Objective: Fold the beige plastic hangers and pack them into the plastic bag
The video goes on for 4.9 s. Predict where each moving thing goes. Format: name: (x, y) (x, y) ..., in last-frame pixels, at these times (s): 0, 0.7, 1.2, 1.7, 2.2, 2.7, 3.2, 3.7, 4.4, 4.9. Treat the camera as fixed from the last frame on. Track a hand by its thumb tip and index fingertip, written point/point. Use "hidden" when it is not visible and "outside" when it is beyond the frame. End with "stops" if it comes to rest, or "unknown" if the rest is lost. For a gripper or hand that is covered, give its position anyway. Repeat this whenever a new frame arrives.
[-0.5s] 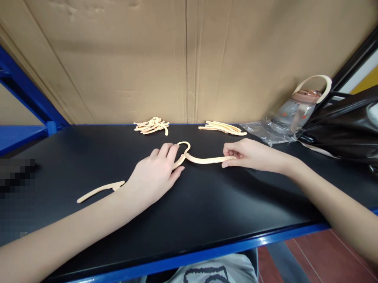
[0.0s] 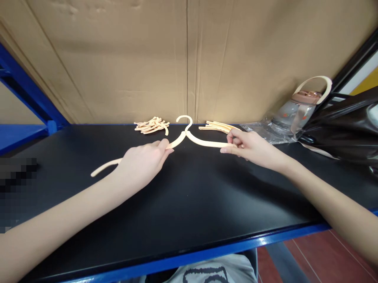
beige folding plastic hanger: (186, 134) (176, 137) (177, 145) (178, 144) (177, 140) (186, 133) stops
left hand: (169, 150)/(162, 156) (159, 152)/(152, 156) (154, 155)/(151, 157) (135, 157)/(137, 158) (139, 152)/(136, 156) (158, 140)/(152, 143) (150, 136)/(151, 131) (148, 134)/(150, 131) (147, 134)/(149, 133) (141, 129)/(141, 130)
right hand: (222, 149)/(234, 148) (217, 150)/(222, 152) (214, 153)/(221, 155) (216, 151)/(222, 151) (223, 149)/(225, 147) (234, 141)/(231, 141) (229, 136)/(227, 134) (229, 137)/(225, 138) (231, 136)/(224, 133) (229, 135)/(226, 133)

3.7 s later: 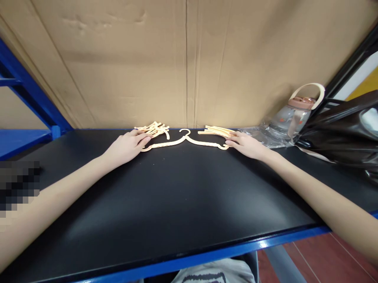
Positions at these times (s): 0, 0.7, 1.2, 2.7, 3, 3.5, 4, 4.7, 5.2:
pair of notched beige hanger ends: hidden hidden (149, 129) (165, 126) (201, 191) (195, 190) stops
left hand: (149, 139)/(151, 136) (148, 139)/(150, 137) (142, 134)/(142, 135) (149, 131)/(148, 130) (191, 182)/(186, 184) (182, 174)/(170, 177) (151, 134)/(154, 137) (151, 136)/(156, 140) (153, 138)/(156, 141)
right hand: (227, 142)/(224, 142) (229, 140)/(223, 138) (227, 139)/(225, 137) (227, 134)/(224, 136) (225, 136)/(225, 137) (227, 135)/(227, 137) (227, 136)/(229, 138) (230, 130)/(230, 130) (235, 128)/(234, 129)

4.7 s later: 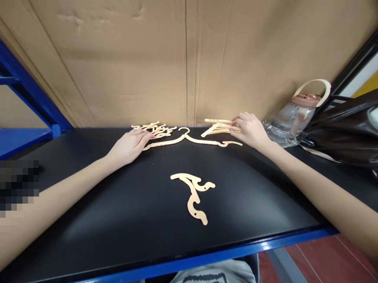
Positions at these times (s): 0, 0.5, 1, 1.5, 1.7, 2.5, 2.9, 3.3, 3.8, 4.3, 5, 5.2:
curved beige hanger arm: (220, 124) (225, 123) (236, 114) (194, 171) (202, 181) (208, 182) stops
curved beige hanger arm: (220, 120) (224, 118) (232, 105) (185, 166) (185, 173) stops
beige hanger hook: hidden hidden hidden hidden hidden (155, 114) (183, 144) (183, 156) (185, 159) (193, 153) (204, 145) (205, 145)
left hand: (150, 135)/(156, 139) (152, 136)/(155, 139) (152, 136)/(156, 139) (153, 137)/(157, 137) (155, 138)/(161, 133) (155, 111)/(154, 105) (177, 137)/(178, 136) (183, 151)/(178, 145) (184, 159)/(186, 158) (187, 157)/(183, 162) (197, 182)/(204, 176) (195, 177)/(201, 177)
right hand: (231, 128)/(231, 129) (236, 127)/(235, 127) (240, 120)/(239, 120) (199, 174)/(204, 173) (197, 180)/(205, 177) (209, 150)/(215, 156) (203, 155)/(202, 147) (201, 165)/(201, 164) (200, 166)/(205, 165) (200, 163)/(209, 168) (203, 161)/(206, 158) (202, 161)/(205, 158)

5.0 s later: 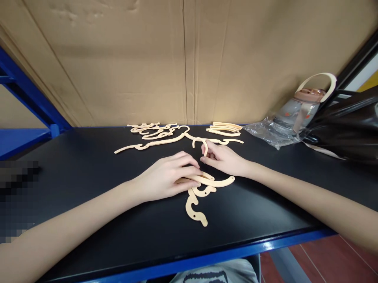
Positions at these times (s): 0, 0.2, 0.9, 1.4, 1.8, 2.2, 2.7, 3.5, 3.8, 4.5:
curved beige hanger arm: (208, 182) (207, 180) (191, 155) (190, 161) (191, 161) (191, 162) (188, 166) (177, 161) (175, 161) (172, 158)
beige hanger hook: (204, 143) (204, 143) (206, 140) (204, 141) (210, 138) (211, 138) (205, 142) (210, 136) stops
left hand: (197, 182)/(204, 176) (195, 176)/(201, 176) (189, 156)/(190, 155) (193, 163)/(189, 161) (194, 164)/(190, 165) (194, 164)/(190, 165) (197, 171)/(191, 170) (188, 161)/(192, 155) (190, 160)/(188, 158) (188, 157)/(187, 158)
right hand: (203, 159)/(206, 156) (202, 159)/(205, 157) (203, 149)/(206, 153) (201, 151)/(203, 156) (203, 144)/(206, 149) (203, 145)/(206, 148) (198, 158)/(196, 161) (207, 145)/(201, 160) (206, 144)/(193, 150) (201, 149)/(195, 153)

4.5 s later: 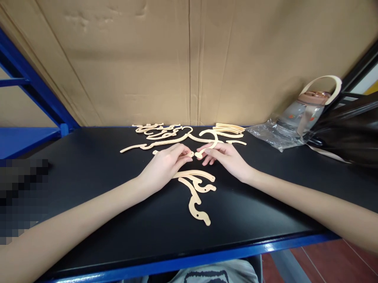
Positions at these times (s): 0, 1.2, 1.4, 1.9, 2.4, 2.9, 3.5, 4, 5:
curved beige hanger arm: (175, 157) (175, 167) (176, 168) (177, 159) (177, 158) (180, 159) (181, 157) (180, 158) (182, 160)
beige hanger hook: (214, 138) (209, 143) (206, 146) (203, 157) (206, 152) (206, 154) (206, 154) (207, 149) (208, 152)
left hand: (192, 157)/(190, 158) (194, 168)/(190, 167) (195, 168)/(190, 168) (196, 165)/(190, 163) (195, 163)/(193, 163) (196, 166)/(196, 165) (194, 164)/(197, 163) (195, 165)/(196, 163) (195, 167)/(194, 165)
right hand: (204, 149)/(198, 153) (201, 156)/(199, 156) (201, 158)/(200, 149) (201, 156)/(198, 154) (202, 158)/(199, 148) (202, 159)/(204, 155) (201, 163)/(207, 154) (203, 155)/(208, 148) (203, 158)/(198, 150)

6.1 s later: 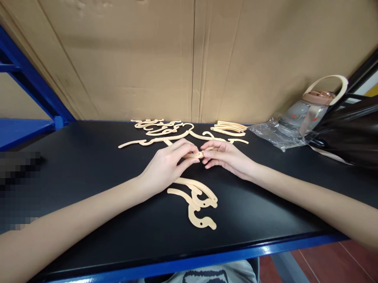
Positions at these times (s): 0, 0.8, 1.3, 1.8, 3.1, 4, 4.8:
curved beige hanger arm: (181, 152) (181, 156) (181, 155) (182, 155) (180, 155) (168, 160) (161, 158)
beige hanger hook: (210, 147) (209, 148) (209, 149) (209, 150) (209, 152) (202, 151) (190, 141)
left hand: (197, 158)/(198, 158) (195, 161)/(194, 161) (194, 159)/(194, 161) (196, 162)/(196, 163) (199, 169)/(202, 170) (191, 158)/(188, 159) (185, 150)/(182, 158)
right hand: (204, 154)/(202, 149) (204, 157)/(201, 154) (203, 159)/(197, 150) (203, 161)/(196, 158) (203, 169)/(198, 158) (202, 162)/(191, 151) (198, 185)/(199, 180)

